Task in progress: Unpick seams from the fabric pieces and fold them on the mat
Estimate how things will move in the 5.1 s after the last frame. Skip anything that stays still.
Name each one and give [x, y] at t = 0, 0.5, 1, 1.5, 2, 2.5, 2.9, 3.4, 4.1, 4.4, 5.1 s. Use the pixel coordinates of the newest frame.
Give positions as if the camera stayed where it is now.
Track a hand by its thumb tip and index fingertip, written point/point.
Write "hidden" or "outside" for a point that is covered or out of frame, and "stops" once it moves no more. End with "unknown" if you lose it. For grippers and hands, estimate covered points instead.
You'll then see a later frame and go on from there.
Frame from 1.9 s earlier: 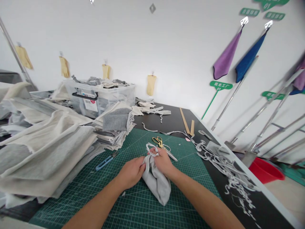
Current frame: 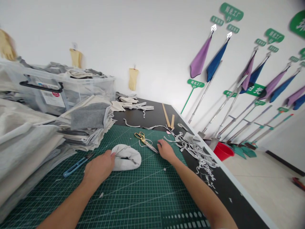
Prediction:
light grey fabric piece: [126, 158] [130, 158] [131, 161] [127, 155] [127, 151] [128, 152] [130, 148] [137, 160] [143, 167] [143, 170] [142, 179]
left hand: [114, 154]/[110, 159] [117, 153]/[117, 150] [118, 155]/[119, 150] [100, 150]/[101, 143] [92, 148]/[93, 143] [95, 148]/[94, 142] [102, 148]/[100, 141] [115, 157]/[118, 147] [126, 173]/[128, 171] [124, 180]/[127, 180] [126, 190]/[129, 187]
right hand: [159, 144]/[157, 142] [139, 165]/[142, 148] [140, 165]/[139, 164] [146, 165]/[146, 163] [153, 160]/[153, 158] [157, 158]/[157, 157] [161, 150]/[160, 148] [164, 163]/[162, 158] [155, 174]/[154, 170] [158, 175]/[157, 172] [156, 184]/[158, 177]

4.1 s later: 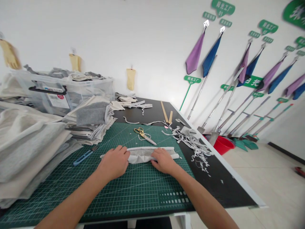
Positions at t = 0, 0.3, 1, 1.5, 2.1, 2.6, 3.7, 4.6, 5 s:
light grey fabric piece: [142, 155] [141, 157] [141, 164] [140, 166] [146, 160] [146, 165] [145, 150] [150, 165] [146, 164]
left hand: [127, 159]/[128, 158] [125, 165]/[127, 165] [127, 172]/[130, 171] [138, 175]/[137, 175] [135, 171]/[134, 178] [126, 166]/[125, 163] unknown
right hand: [152, 161]/[152, 158] [155, 162]/[154, 159] [154, 169]/[155, 164] [151, 166]/[149, 164] [160, 152]/[161, 146] [161, 157]/[161, 156] [190, 141]/[188, 140] [194, 141]/[194, 140] [187, 143]/[188, 138]

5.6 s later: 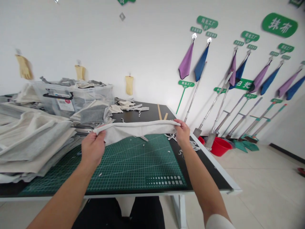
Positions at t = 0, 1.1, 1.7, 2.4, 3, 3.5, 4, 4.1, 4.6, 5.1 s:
light grey fabric piece: [138, 130] [138, 165] [143, 174] [143, 182] [145, 182] [146, 180] [146, 180] [146, 180] [141, 177] [144, 178]
right hand: [176, 126]/[173, 121] [142, 190]/[136, 181] [154, 199]/[146, 197] [155, 207]/[152, 195] [161, 162]/[164, 156] [163, 153]/[161, 153] unknown

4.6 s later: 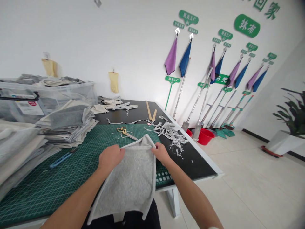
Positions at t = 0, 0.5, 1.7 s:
light grey fabric piece: [131, 179] [134, 179] [141, 175]
left hand: [121, 149]/[118, 153] [115, 160]/[115, 162] [130, 145]/[132, 150]
right hand: [153, 149]/[154, 150] [157, 151]/[156, 150] [160, 148]/[159, 150]

